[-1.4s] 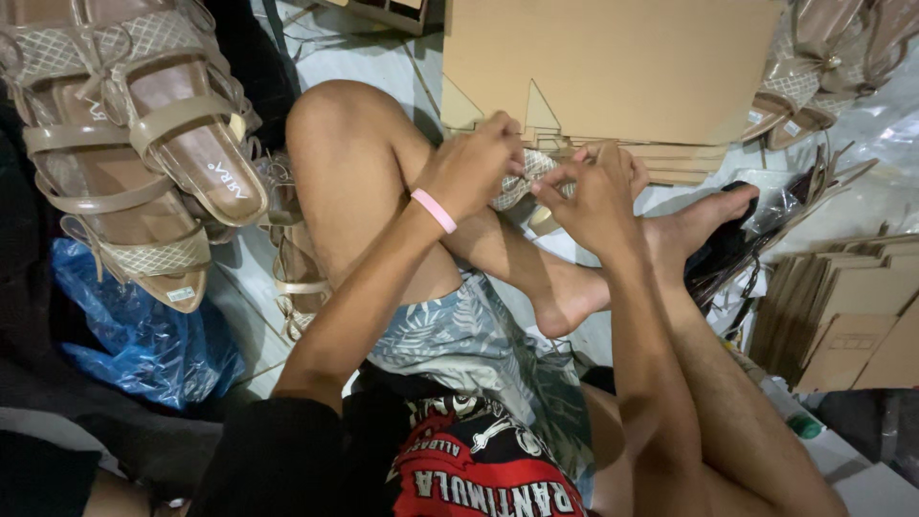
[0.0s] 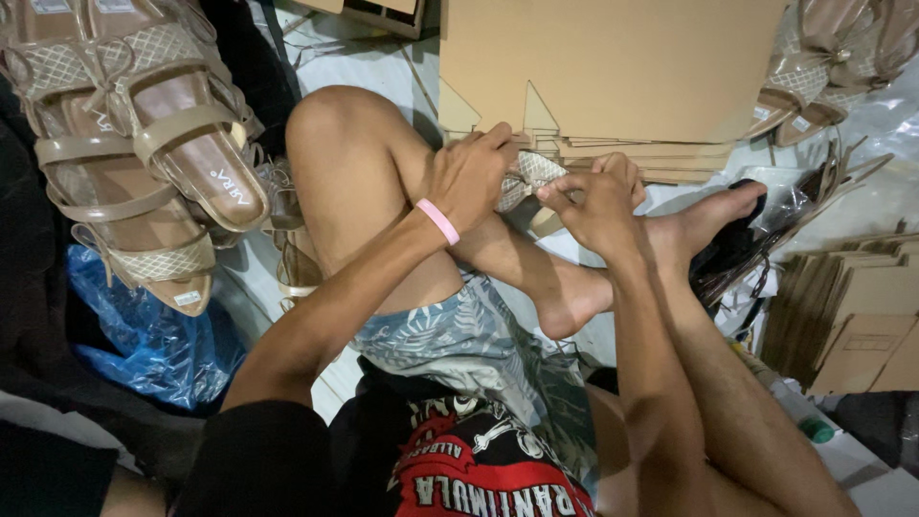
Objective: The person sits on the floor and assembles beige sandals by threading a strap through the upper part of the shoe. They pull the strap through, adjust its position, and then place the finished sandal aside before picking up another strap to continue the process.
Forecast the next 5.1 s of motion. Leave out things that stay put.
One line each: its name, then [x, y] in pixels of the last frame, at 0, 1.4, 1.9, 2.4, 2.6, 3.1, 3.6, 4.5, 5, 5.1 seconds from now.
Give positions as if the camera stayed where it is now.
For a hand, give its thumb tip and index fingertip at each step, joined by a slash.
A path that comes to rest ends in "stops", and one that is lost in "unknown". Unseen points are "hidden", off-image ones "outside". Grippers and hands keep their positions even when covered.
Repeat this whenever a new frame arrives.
left hand: [500, 169]/[512, 156] [516, 163]/[513, 162] [519, 160]/[516, 157] [509, 162]/[506, 158] [512, 162]/[509, 157] [518, 167]/[511, 166] [514, 164]/[509, 159] [509, 194]/[503, 167] [530, 188]/[527, 145] [529, 191]/[533, 162]
right hand: [539, 197]/[550, 188] [536, 188]/[550, 190] [525, 177]/[531, 169] [524, 182]/[531, 174] [529, 188]/[541, 175] [528, 195]/[541, 188] [532, 192]/[548, 200] [551, 169]/[556, 161] [551, 168]/[551, 164] [550, 167]/[550, 165]

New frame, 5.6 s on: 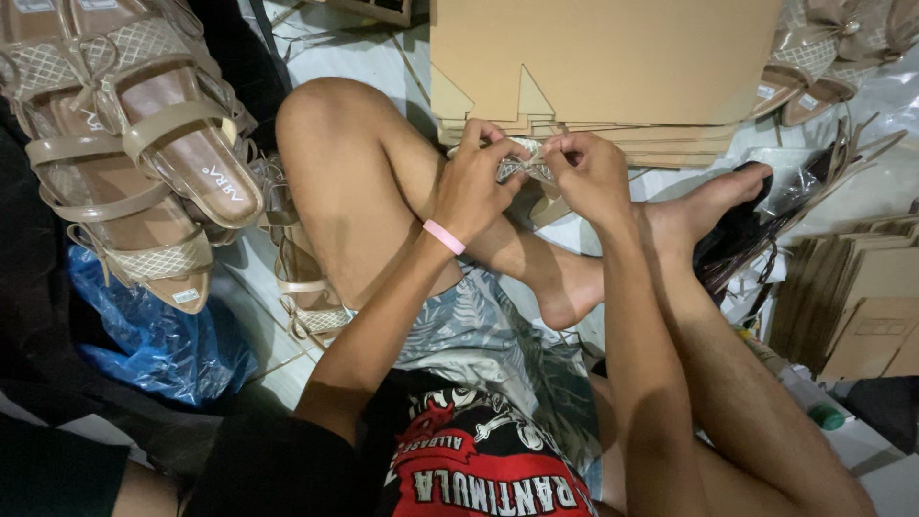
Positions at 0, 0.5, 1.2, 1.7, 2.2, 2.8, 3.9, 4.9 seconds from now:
left hand: [520, 177]/[522, 156] [524, 177]/[517, 151] [499, 172]/[500, 162] [497, 176]/[496, 169] [489, 166]/[487, 149] [513, 152]/[503, 145] [515, 183]/[508, 131] [499, 142]/[493, 125]
right hand: [550, 149]/[549, 152] [555, 142]/[555, 147] [520, 168]/[524, 160] [520, 168]/[524, 162] [581, 155]/[580, 146] [550, 170]/[559, 165] [557, 160]/[564, 158] [587, 164]/[584, 155]

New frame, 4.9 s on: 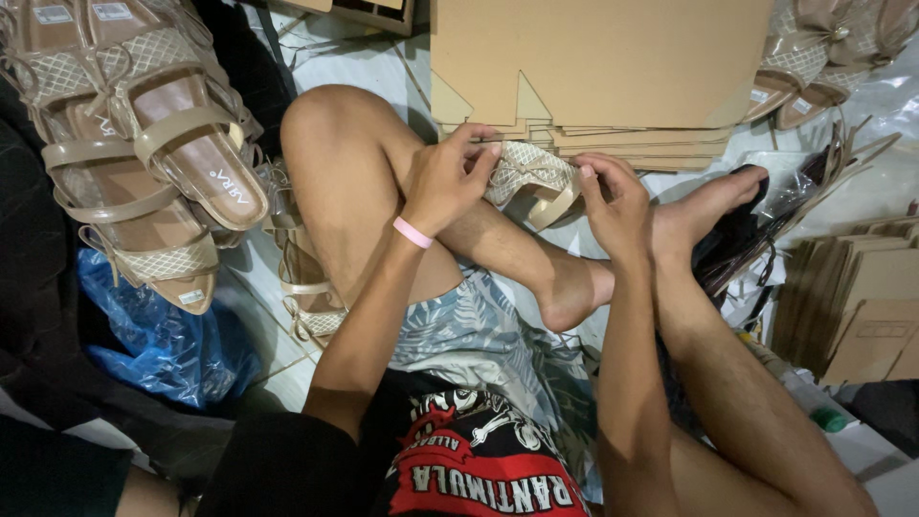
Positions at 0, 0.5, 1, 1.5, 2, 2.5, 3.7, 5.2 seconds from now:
beige woven-band sandal: [536, 181] [532, 177] [533, 175] [538, 181] [541, 184] [527, 140] [349, 257] [235, 192]
beige woven-band sandal with bow: [181, 121] [181, 121] [181, 121] [181, 121] [181, 121] [181, 121] [184, 102] [171, 55]
left hand: [498, 148]/[492, 131] [525, 173]/[510, 117] [530, 166]/[500, 121] [521, 148]/[505, 123] [507, 123]/[506, 113] [289, 206]/[279, 195] [274, 188]/[238, 172] outside
right hand: [585, 169]/[582, 161] [547, 182]/[554, 173] [545, 181]/[567, 183] [578, 175]/[576, 163] [569, 219]/[584, 167] [577, 186]/[573, 167] [415, 300]/[408, 260] [536, 25]/[567, 4]

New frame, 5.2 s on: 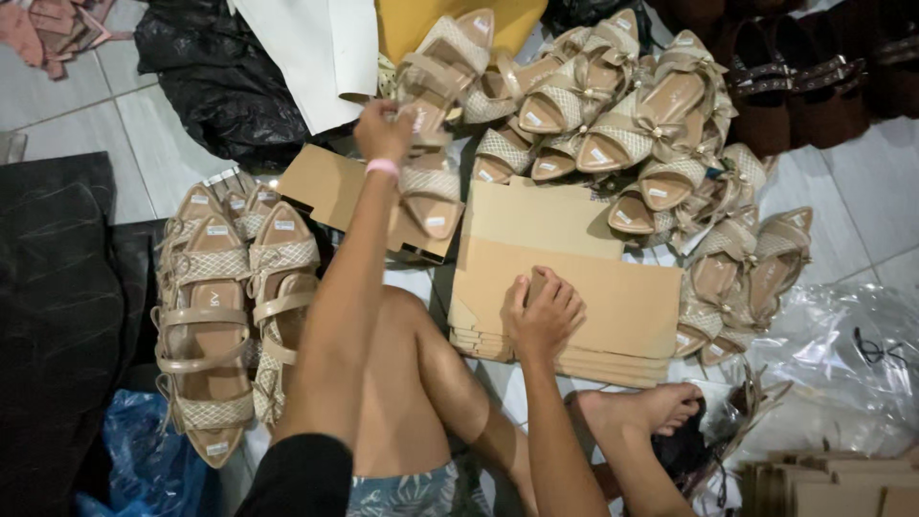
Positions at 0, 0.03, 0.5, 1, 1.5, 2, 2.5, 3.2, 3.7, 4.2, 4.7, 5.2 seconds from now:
interlocked pair of beige sandals: [435, 126] [427, 128] [345, 160] [327, 174] stops
stacked pair of beige sandals: [514, 86] [514, 86] [514, 86] [496, 111] [485, 127] [472, 61] [446, 119] [482, 153] stops
beige pointed sandal without bow: hidden hidden hidden hidden hidden [502, 72] [469, 155] [486, 152] [529, 303] [437, 375] [472, 271] [466, 277]
beige pointed sandal without bow: hidden hidden hidden hidden hidden [543, 4] [506, 55] [519, 58] [564, 197] [561, 324] stops
left hand: [418, 92]/[390, 88] [410, 94]/[385, 90] [359, 148]/[335, 108] unknown
right hand: [523, 275]/[543, 266] [523, 275]/[543, 267] [526, 280]/[544, 272] [521, 291]/[539, 282] [520, 295]/[537, 285] [520, 290]/[537, 281] [521, 284]/[535, 276] [525, 281]/[539, 274] [591, 288]/[579, 272] [598, 335]/[615, 313] outside [736, 428]/[747, 434]

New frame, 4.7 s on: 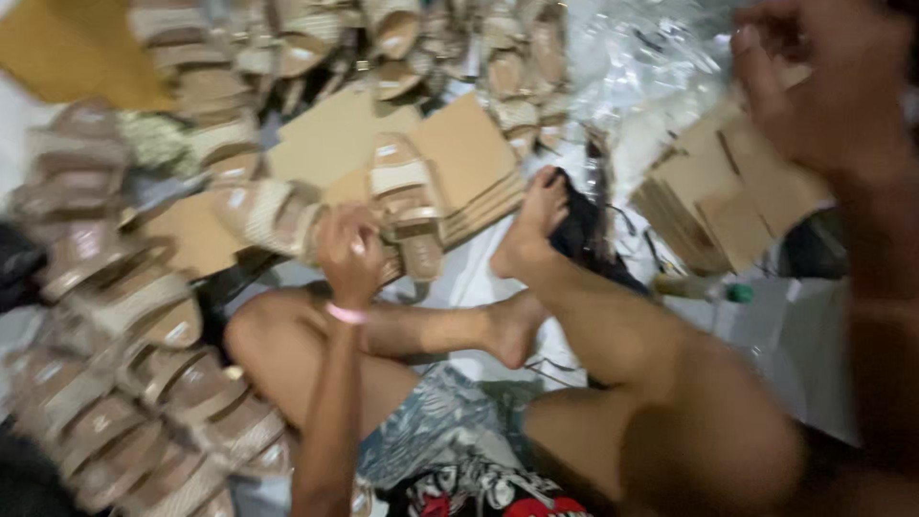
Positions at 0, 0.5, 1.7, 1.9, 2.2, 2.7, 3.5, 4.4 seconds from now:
thin beige strap: hidden [612, 176] [619, 208] [650, 185] [636, 151] [459, 235] [461, 219] [476, 203]
left hand: [370, 233]/[375, 229] [591, 233]/[592, 223] [597, 235]/[600, 223] [596, 237]/[594, 227] [573, 194]/[574, 177] [435, 232]/[443, 227] [414, 224]/[423, 207] [449, 228]/[448, 221]
right hand: [722, 80]/[728, 57] [603, 174]/[616, 172] [645, 185]/[641, 188] [706, 171]/[706, 169] [664, 151]/[659, 148] [486, 226]/[488, 221] [508, 204]/[492, 201] [503, 199]/[509, 191]

